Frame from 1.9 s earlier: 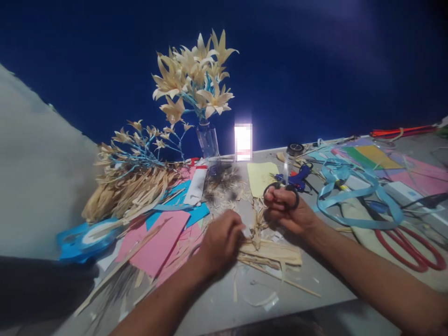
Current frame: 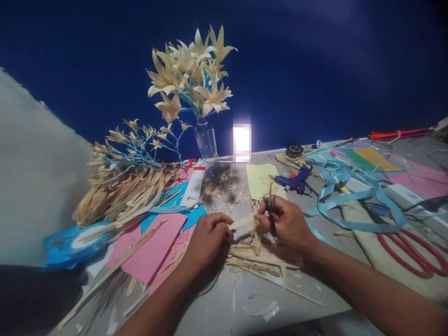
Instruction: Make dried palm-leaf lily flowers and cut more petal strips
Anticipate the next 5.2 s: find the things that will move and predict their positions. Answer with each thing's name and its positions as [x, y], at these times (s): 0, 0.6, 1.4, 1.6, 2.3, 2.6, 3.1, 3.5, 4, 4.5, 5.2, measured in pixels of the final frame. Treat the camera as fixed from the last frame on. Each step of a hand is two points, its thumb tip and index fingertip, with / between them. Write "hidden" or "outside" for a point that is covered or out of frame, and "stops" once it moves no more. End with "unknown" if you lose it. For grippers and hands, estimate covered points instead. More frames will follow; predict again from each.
black-handled scissors: [270, 205] [254, 217] [250, 225] [249, 224] [250, 219] [265, 203] [262, 207] [267, 207] [267, 205] [263, 207] [242, 228]
short pale palm-leaf petal piece: [242, 225] [224, 208] [226, 213] [225, 214] [214, 210] [236, 224] [241, 235] [244, 227] [250, 235] [250, 229] [231, 218]
left hand: [227, 223]/[233, 226] [220, 214]/[217, 228] [224, 217]/[220, 231] [222, 215]/[221, 220] [214, 203]/[212, 206] [235, 221]/[228, 215] [229, 229]/[237, 235] [236, 225]/[238, 227] [249, 238]/[241, 240] [250, 234]/[242, 238] [232, 217]/[228, 222]
right hand: [258, 216]/[261, 217] [251, 233]/[256, 229] [253, 242]/[262, 243] [254, 241]/[263, 244] [254, 231]/[262, 235] [251, 223]/[252, 218] [250, 234]/[254, 227] [252, 233]/[255, 224] [253, 230]/[255, 222] [248, 231]/[253, 225] [239, 252]/[249, 261]

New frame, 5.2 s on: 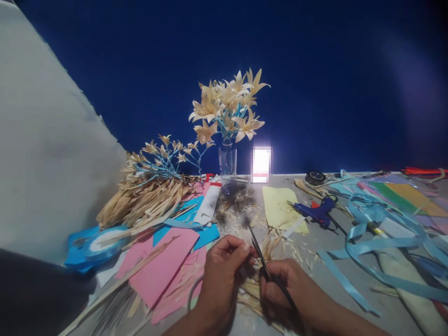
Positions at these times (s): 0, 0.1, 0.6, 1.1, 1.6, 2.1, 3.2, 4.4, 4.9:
black-handled scissors: [262, 260] [261, 260] [261, 261] [261, 262] [261, 261] [272, 257] [271, 273] [269, 272] [278, 247]
short pale palm-leaf petal piece: [251, 246] [251, 247] [250, 247] [250, 247] [247, 245] [253, 255] [248, 251] [245, 250] [252, 253]
left hand: [252, 245]/[246, 250] [252, 245]/[246, 251] [250, 245]/[246, 253] [248, 243]/[244, 251] [247, 244]/[241, 249] [255, 262]/[248, 260] [248, 251]/[241, 253] [247, 248]/[240, 250] [254, 248]/[246, 252]
right hand: [260, 292]/[267, 304] [259, 293]/[268, 305] [253, 300]/[268, 304] [255, 300]/[268, 305] [260, 296]/[274, 311] [273, 277]/[275, 291] [281, 299]/[286, 316] [273, 310]/[289, 322] [266, 278]/[276, 276]

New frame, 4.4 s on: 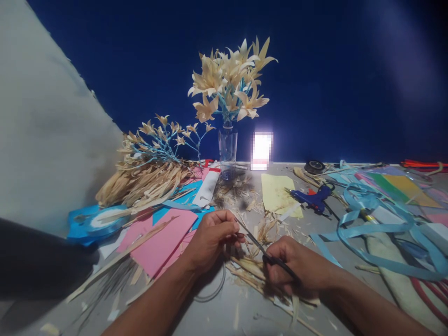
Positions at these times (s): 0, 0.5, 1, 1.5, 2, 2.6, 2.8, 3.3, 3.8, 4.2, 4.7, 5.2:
black-handled scissors: [262, 249] [273, 227] [284, 221] [289, 219] [274, 225] [260, 248] [261, 249] [263, 241] [262, 249] [262, 242] [260, 243] [259, 246]
short pale palm-leaf petal piece: [242, 229] [248, 232] [262, 244] [266, 238] [252, 231] [243, 230] [244, 231] [244, 232] [245, 242] [244, 225] stops
left hand: [243, 227]/[236, 229] [250, 227]/[242, 231] [264, 242]/[258, 246] [263, 238]/[259, 245] [256, 234]/[248, 234] [249, 231]/[241, 237] [250, 232]/[241, 236] [247, 231]/[240, 231] [247, 235]/[240, 235] [249, 229]/[241, 230] [247, 225]/[239, 229] [245, 228]/[237, 231]
right hand: [265, 281]/[278, 291] [260, 254]/[269, 253] [263, 248]/[269, 239] [268, 243]/[273, 237] [265, 245]/[268, 253] [265, 268]/[275, 285] [260, 273]/[276, 288] [266, 263]/[275, 280] [264, 276]/[280, 286] [260, 273]/[277, 274] [257, 276]/[274, 279] [259, 277]/[275, 287]

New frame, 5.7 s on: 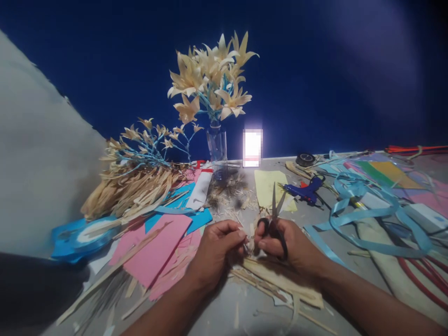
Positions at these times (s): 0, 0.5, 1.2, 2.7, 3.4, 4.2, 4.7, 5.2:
black-handled scissors: [274, 218] [277, 220] [273, 219] [257, 239] [280, 220] [284, 197] [294, 188] [291, 191]
short pale palm-leaf petal piece: [249, 241] [256, 239] [253, 237] [240, 227] hidden hidden hidden hidden
left hand: [247, 233]/[242, 237] [260, 244]/[251, 244] [253, 230]/[246, 239] [241, 224]/[236, 229] [241, 220]/[242, 231] [245, 173]/[243, 178] [226, 182]/[227, 180] [219, 228]/[220, 235]
right hand: [255, 245]/[259, 236] [255, 244]/[261, 237] [258, 247]/[259, 237] [251, 266]/[264, 267] [261, 247]/[265, 235] [269, 214]/[272, 214] [278, 199]/[282, 205] [275, 200]/[279, 206]

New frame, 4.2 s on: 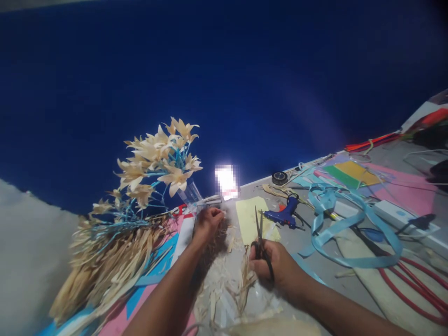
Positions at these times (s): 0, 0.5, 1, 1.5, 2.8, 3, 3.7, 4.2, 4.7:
black-handled scissors: [260, 240] [269, 225] [266, 229] [264, 229] [258, 243] [255, 255] [252, 251] [248, 252] [247, 298]
short pale palm-leaf strip: hidden hidden hidden hidden [235, 290] [238, 285] [244, 298] [229, 279] [219, 300]
left hand: [225, 213]/[225, 218] [205, 234]/[206, 231] [205, 293]/[209, 299] [212, 305]/[213, 315] [232, 290]/[229, 292] [238, 288]/[233, 291] [240, 302]/[237, 308] [226, 288]/[224, 295] [216, 304]/[212, 308]
right hand: [247, 267]/[253, 262] [255, 243]/[262, 245] [253, 244]/[260, 246] [252, 247]/[259, 248] [249, 273]/[253, 271] [244, 289]/[245, 273] [250, 286]/[247, 277] [252, 273]/[246, 278] outside

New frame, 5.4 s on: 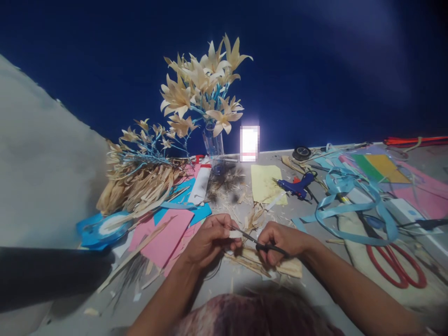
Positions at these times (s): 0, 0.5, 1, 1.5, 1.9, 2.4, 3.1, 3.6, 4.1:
black-handled scissors: [255, 242] [255, 245] [254, 244] [254, 223] [250, 225] stops
short pale palm-leaf strip: [235, 234] [233, 237] [231, 236] [232, 219] [239, 206] [241, 210] [241, 213] [241, 215] [237, 212]
left hand: [233, 235]/[227, 234] [229, 234]/[222, 234] [228, 234]/[222, 235] [232, 220]/[225, 218] [247, 215]/[237, 216] [247, 216]/[238, 216] [246, 215]/[237, 216] [244, 217]/[235, 217] [240, 218]/[235, 218]
right hand: [266, 267]/[267, 265] [266, 270]/[268, 267] [263, 268]/[268, 268] [259, 245]/[255, 251] [253, 245]/[253, 253] [249, 245]/[255, 251] [255, 244]/[258, 253] [247, 245]/[258, 251] [244, 245]/[256, 250]

